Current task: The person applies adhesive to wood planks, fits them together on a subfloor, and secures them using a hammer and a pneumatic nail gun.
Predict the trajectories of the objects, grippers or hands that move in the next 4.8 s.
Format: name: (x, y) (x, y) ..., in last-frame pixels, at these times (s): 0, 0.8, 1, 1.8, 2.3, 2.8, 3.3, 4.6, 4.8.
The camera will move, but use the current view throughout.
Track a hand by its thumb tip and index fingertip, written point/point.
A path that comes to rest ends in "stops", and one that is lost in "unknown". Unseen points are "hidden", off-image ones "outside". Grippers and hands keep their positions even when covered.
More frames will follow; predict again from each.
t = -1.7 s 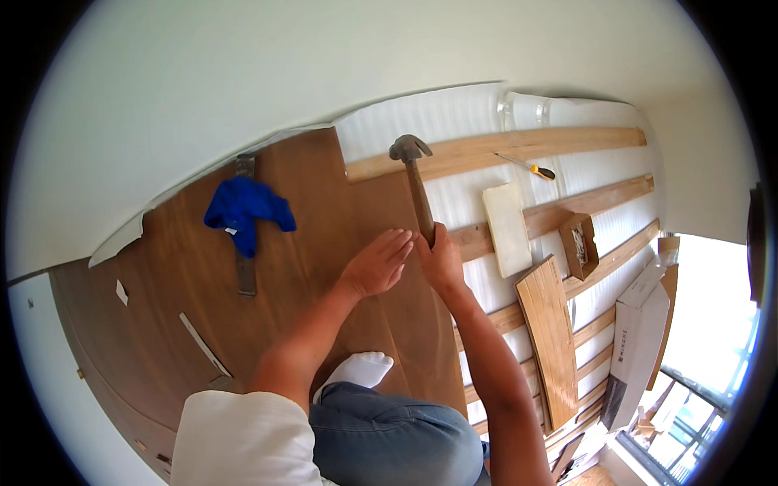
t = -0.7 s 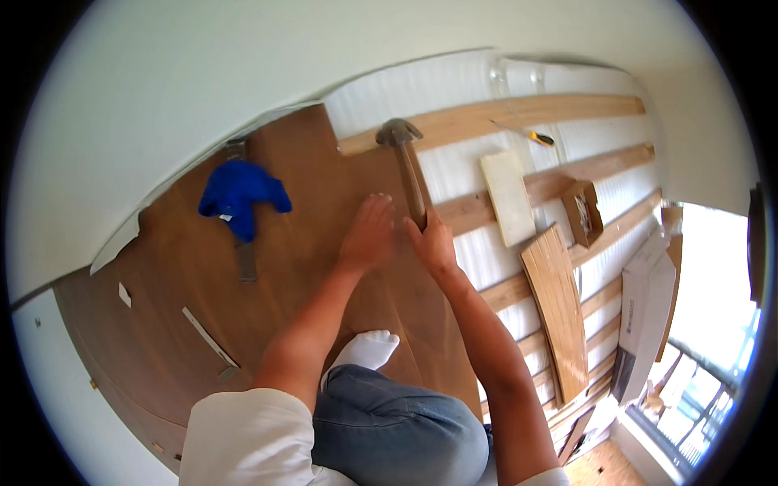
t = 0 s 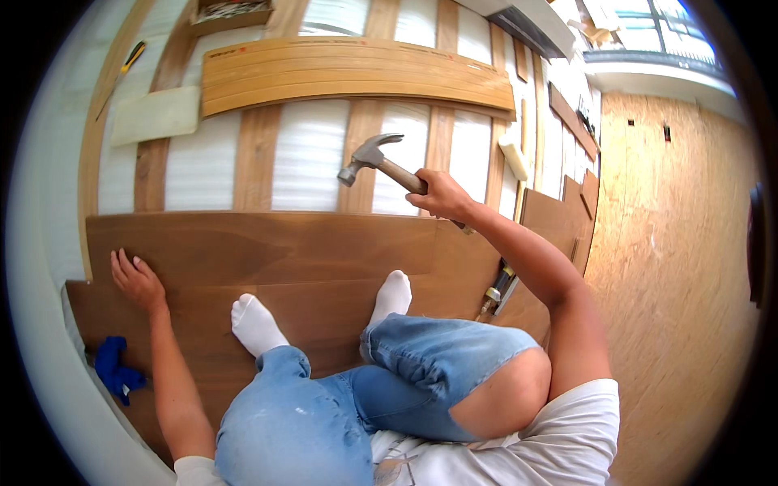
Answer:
claw hammer with wooden handle: (395, 174) (442, 175) stops
yellow-green pneumatic nail gun: (501, 287) (501, 287) (501, 287) (512, 251) (337, 83) (38, 243) (55, 268) (43, 246) (44, 247)
left hand: (133, 257)/(120, 247) (173, 283)/(149, 268) (183, 298)/(157, 279) (171, 350)/(159, 342) (140, 258)/(140, 249) (32, 214)/(55, 191) (45, 224)/(63, 216) (45, 224)/(51, 208) (44, 222)/(50, 205)
right hand: (411, 197)/(419, 193) (445, 184)/(451, 176) (479, 209)/(483, 213) (497, 264)/(502, 265) (372, 110)/(369, 92) (67, 227)/(75, 226) (68, 254)/(76, 254) (62, 233)/(64, 226) (63, 233)/(66, 226)

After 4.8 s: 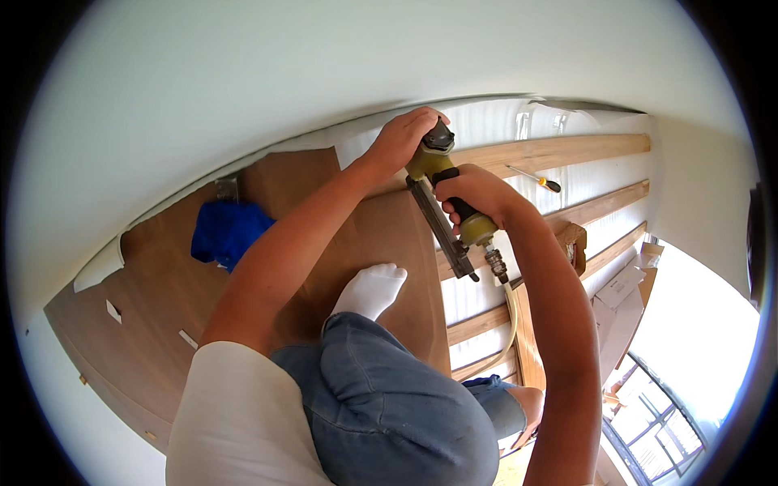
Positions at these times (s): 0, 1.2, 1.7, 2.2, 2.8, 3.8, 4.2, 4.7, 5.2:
yellow-green pneumatic nail gun: (447, 192) (482, 293) (482, 304) (486, 322) (495, 367) (483, 397) (484, 404) stops
left hand: (433, 118)/(448, 126) (422, 310)/(416, 300) (417, 317)/(416, 316) (421, 327)/(414, 325) (387, 342)/(391, 340) (382, 327)/(395, 329) (392, 318)/(401, 319) (395, 309)/(399, 310) (390, 303)/(395, 304)
right hand: (442, 196)/(448, 201) (465, 300)/(453, 290) (465, 310)/(454, 306) (466, 326)/(462, 335) (465, 370)/(463, 375) (463, 400)/(459, 398) (465, 407)/(460, 403) (465, 408)/(463, 412) (463, 410)/(461, 415)

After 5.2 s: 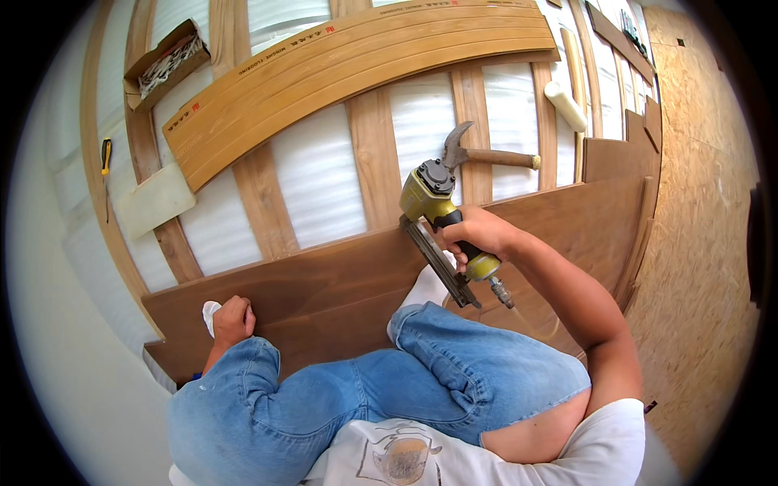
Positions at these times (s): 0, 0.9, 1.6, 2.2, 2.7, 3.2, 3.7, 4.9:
claw hammer with wooden handle: (489, 157) (489, 157) (489, 157) (489, 157) (489, 157) (489, 157) (488, 159) outside
yellow-green pneumatic nail gun: (442, 221) (512, 204) (507, 212) (539, 260) (536, 269) (535, 263) (544, 262) (544, 262)
left hand: (248, 309)/(248, 306) (242, 308)/(241, 307) (293, 321)/(295, 316) (278, 217)/(279, 210) (190, 185)/(175, 173) (194, 168)/(171, 118) (193, 170)/(175, 118) (213, 175)/(177, 125)
right hand: (447, 240)/(458, 247) (517, 218)/(517, 223) (510, 238)/(518, 192) (525, 274)/(554, 263) (520, 273)/(547, 271) (521, 271)/(549, 268) (500, 170)/(504, 157) outside

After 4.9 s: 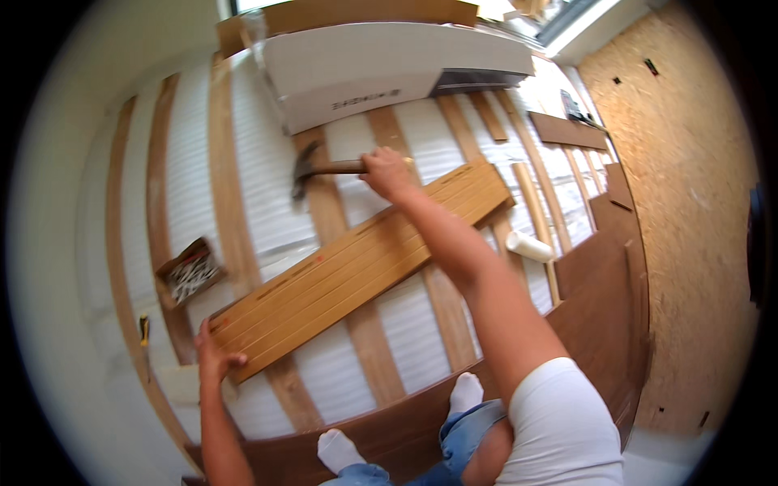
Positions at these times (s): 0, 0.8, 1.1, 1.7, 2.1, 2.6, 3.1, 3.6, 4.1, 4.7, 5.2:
white glue bottle: (530, 247) (527, 241) (518, 283) (458, 326) (367, 376) (307, 412) (303, 426) (378, 404) (528, 319) (580, 283) (585, 288)
left hand: (244, 362)/(206, 317) (235, 356)/(198, 313) (236, 348)/(195, 310) (252, 427)/(245, 419) (260, 425)/(258, 420) (264, 428)/(260, 420) (264, 428)/(260, 420) (262, 427)/(258, 420) (243, 426)/(240, 419) (236, 427)/(232, 420) (236, 431)/(230, 421)
right hand: (364, 177)/(368, 166) (536, 251)/(536, 234) (516, 279)/(514, 264) (462, 311)/(453, 301) (382, 367)/(373, 347) (321, 413)/(319, 393) (320, 424)/(316, 405) (396, 394)/(391, 375) (520, 322)/(518, 305) (569, 289)/(574, 277) (568, 286)/(580, 279)

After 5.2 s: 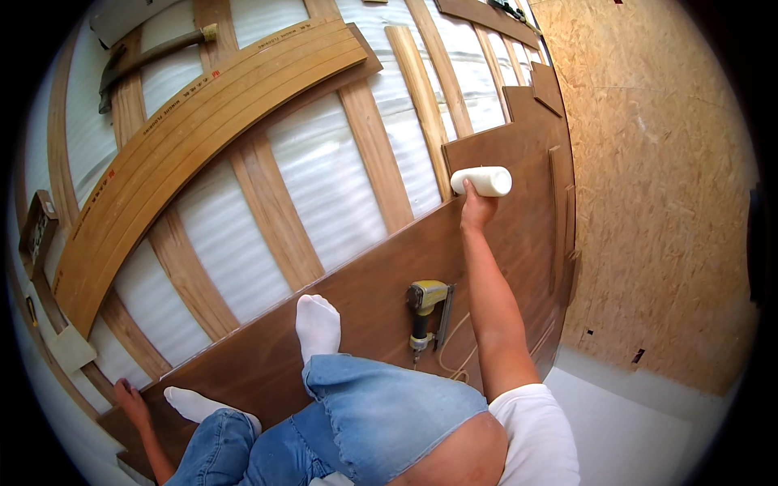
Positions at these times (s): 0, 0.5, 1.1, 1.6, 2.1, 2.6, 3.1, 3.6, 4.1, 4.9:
white glue bottle: (481, 181) (479, 183) (499, 207) (493, 222) (503, 229) stops
brown floor plank with tan grooved underside: (182, 137) (182, 137) (182, 137) (182, 137) (182, 137) (166, 149) (202, 193) (251, 244) (272, 254) (290, 253)
left hand: (130, 389)/(122, 380) (133, 390)/(124, 380) (119, 376)/(118, 372) (80, 335)/(80, 329) (66, 321)/(72, 322) (72, 344)/(64, 329) (80, 390)/(66, 378) (105, 390)/(103, 376) (122, 375)/(115, 360) (139, 384)/(128, 370)
right hand: (464, 179)/(482, 172) (467, 178)/(484, 173) (504, 207)/(490, 202) (488, 221)/(471, 218) (463, 224)/(451, 215) (294, 140)/(287, 150) (289, 123)/(263, 132) (317, 237)/(306, 223) (349, 244)/(338, 232) (348, 247)/(337, 257)

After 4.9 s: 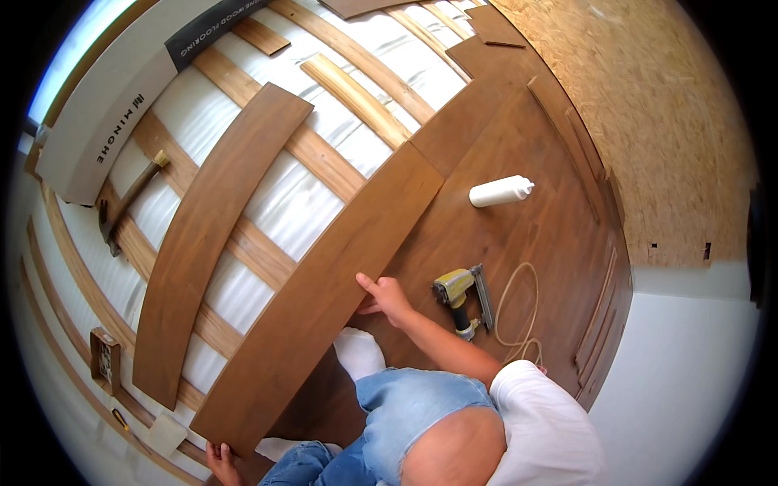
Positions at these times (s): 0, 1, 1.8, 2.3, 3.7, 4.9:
claw hammer with wooden handle: (130, 196) (130, 196) (130, 196) (130, 196) (288, 210) (304, 187)
brown floor plank: (207, 225) (207, 225) (207, 225) (211, 255) (193, 191) (193, 191)
left hand: (223, 443)/(214, 436) (235, 410)/(227, 417) (182, 429)/(191, 432) (183, 389)/(155, 392) (184, 365)/(172, 361) (238, 382)/(216, 374)
right hand: (359, 275)/(356, 287) (364, 262)/(389, 282) (318, 257)/(333, 264) (197, 194)/(201, 186) (280, 212)/(284, 200) (296, 194)/(295, 191)

